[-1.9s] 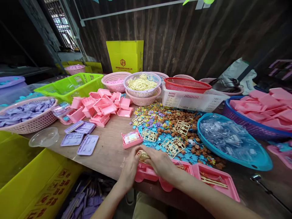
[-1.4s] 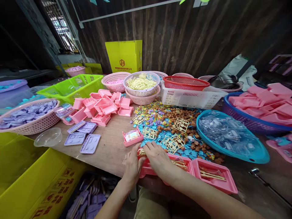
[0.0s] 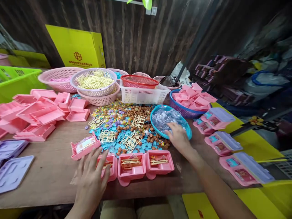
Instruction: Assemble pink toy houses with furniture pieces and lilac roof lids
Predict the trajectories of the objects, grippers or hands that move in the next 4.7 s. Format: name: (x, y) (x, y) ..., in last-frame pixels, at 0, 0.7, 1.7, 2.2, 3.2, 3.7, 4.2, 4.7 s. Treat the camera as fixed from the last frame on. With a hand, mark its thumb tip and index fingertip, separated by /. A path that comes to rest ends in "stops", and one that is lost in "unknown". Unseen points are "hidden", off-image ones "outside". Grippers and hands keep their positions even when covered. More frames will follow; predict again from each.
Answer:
pink toy house: (159, 163) (159, 163) (170, 169) stops
clear plastic window: hidden (186, 134) (192, 172) (193, 175) (185, 167) (182, 162) (181, 163) (186, 173)
left hand: (109, 164)/(111, 150) (157, 166)/(160, 150) (168, 162)/(162, 152) (169, 160)/(162, 152) (168, 155)/(162, 154) (167, 154)/(162, 154) (168, 156)/(162, 155) (169, 162)/(163, 159)
right hand: (166, 132)/(164, 126) (187, 129)/(182, 128) (192, 175)/(188, 174) (193, 174)/(192, 167) (188, 165)/(183, 161) (185, 163)/(181, 158) (183, 166)/(179, 159) (192, 165)/(183, 162)

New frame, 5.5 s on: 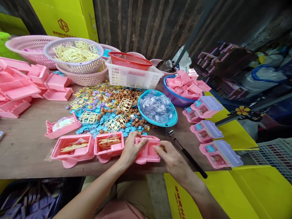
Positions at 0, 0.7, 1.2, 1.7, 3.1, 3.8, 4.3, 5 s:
pink toy house: (109, 145) (109, 145) (109, 145) (109, 145) (116, 143) (109, 152) (108, 155) (114, 155)
pink toy house: (147, 150) (149, 152) (151, 152) (151, 150) (140, 151) stops
clear plastic window: hidden hidden hidden hidden hidden (126, 153) (138, 145) (132, 149)
small brown toy figure: (162, 148) (153, 149) (154, 150) (154, 150) hidden hidden hidden hidden
left hand: (145, 138)/(142, 139) (145, 141)/(150, 140) (147, 141)/(150, 140) (154, 145)/(148, 146) (120, 148)/(117, 134) (120, 142)/(119, 139) (119, 144)/(119, 144) (122, 144)/(118, 144)
right hand: (165, 152)/(154, 148) (158, 152)/(150, 150) (159, 156)/(158, 152) (151, 154)/(154, 143) unknown

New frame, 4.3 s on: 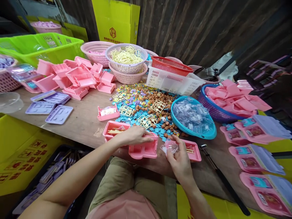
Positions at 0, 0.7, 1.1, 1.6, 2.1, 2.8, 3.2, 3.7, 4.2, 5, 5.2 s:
pink toy house: (143, 147) (147, 149) (147, 149) (146, 149) (146, 150) (144, 152) (144, 151) (145, 151) (137, 155) (134, 150) (135, 151)
clear plastic window: (170, 147) (164, 149) (162, 147) (161, 149) (154, 149) hidden hidden (155, 145) (157, 155) hidden hidden
left hand: (154, 140)/(151, 140) (155, 141)/(149, 140) (155, 143)/(147, 142) (158, 143)/(149, 142) (155, 149)/(152, 141) (153, 142)/(148, 143) (150, 139)/(146, 141) (149, 139)/(147, 139) (144, 148)/(145, 143) (142, 137)/(137, 141) (142, 138)/(137, 142)
right hand: (168, 149)/(171, 135) (165, 147)/(164, 145) (162, 146)/(164, 145) (158, 154)/(159, 141) (149, 150)/(153, 139) (150, 147)/(154, 137) (148, 147)/(153, 135) (154, 149)/(155, 136) (151, 127)/(147, 126) (144, 152)/(139, 146) (144, 148)/(138, 144)

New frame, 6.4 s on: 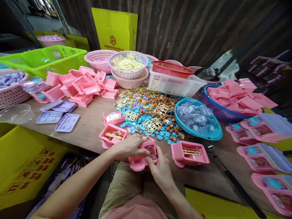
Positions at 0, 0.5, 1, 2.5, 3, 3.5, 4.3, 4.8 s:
pink toy house: (113, 136) (113, 136) (113, 136) (113, 136) (118, 140) (113, 145) stops
pink toy house: (143, 155) (157, 149) (155, 147) stops
clear plastic window: hidden hidden hidden (210, 134) (121, 156) (127, 141) (126, 139) (126, 132)
left hand: (149, 153)/(147, 148) (159, 162)/(164, 146) (198, 126)/(198, 123) (190, 123)/(188, 106) (118, 146)/(124, 128) (120, 138)/(123, 133) (119, 137)/(122, 134) (119, 137)/(122, 132)
right hand: (147, 155)/(150, 143) (174, 164)/(170, 148) (204, 124)/(207, 127) (212, 133)/(212, 128) (122, 150)/(123, 155) (128, 140)/(127, 137) (127, 138)/(128, 137) (129, 132)/(130, 129)

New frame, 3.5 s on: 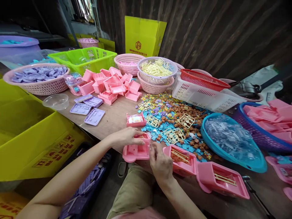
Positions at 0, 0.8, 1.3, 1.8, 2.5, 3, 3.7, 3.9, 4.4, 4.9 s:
pink toy house: (137, 148) (136, 148) (137, 149) (144, 147) (141, 151) (145, 154) (142, 153) (142, 153) (142, 149) (141, 149)
clear plastic window: (151, 148) (149, 146) (151, 138) (161, 158) hidden hidden (158, 160) (157, 159) (147, 150) (146, 150)
small brown toy figure: hidden hidden hidden hidden hidden (149, 155) (145, 156) (145, 155) (145, 149) hidden
left hand: (146, 144)/(146, 139) (144, 142)/(145, 139) (145, 142)/(146, 137) (151, 138)/(145, 140) (150, 142)/(152, 135) (152, 148)/(147, 138) (144, 139)/(142, 144) (149, 140)/(147, 142) (146, 141)/(145, 140) (146, 147)/(144, 142)
right hand: (153, 147)/(151, 144) (152, 145)/(150, 143) (155, 140)/(154, 136) unknown

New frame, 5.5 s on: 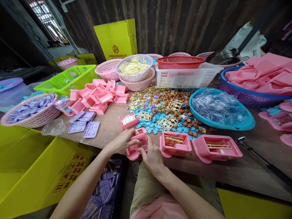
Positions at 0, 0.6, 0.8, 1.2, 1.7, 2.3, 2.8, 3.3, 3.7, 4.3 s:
pink toy house: (137, 144) (136, 144) (137, 144) (136, 144) (143, 141) (138, 140) stops
pink toy house: (217, 148) (217, 148) (217, 148) (217, 148) (212, 149) (202, 145) (209, 151) (213, 148) (217, 151) (217, 149)
small blue plastic piece: hidden hidden hidden hidden hidden hidden hidden (231, 164) (216, 156) (212, 153)
left hand: (140, 140)/(137, 138) (140, 139)/(135, 139) (140, 140)/(135, 140) (140, 141)/(136, 140) (148, 147)/(150, 130) (180, 156)/(183, 132) (203, 163)/(203, 142) (209, 147)/(203, 136) (207, 140)/(203, 138) (205, 139)/(201, 140)
right hand: (140, 148)/(144, 136) (141, 146)/(145, 136) (141, 148)/(143, 137) (140, 150)/(143, 139) (215, 138)/(218, 132) (214, 139)/(205, 136) (212, 141)/(206, 142) (232, 166)/(227, 165) (219, 158)/(211, 157) (216, 154)/(208, 159)

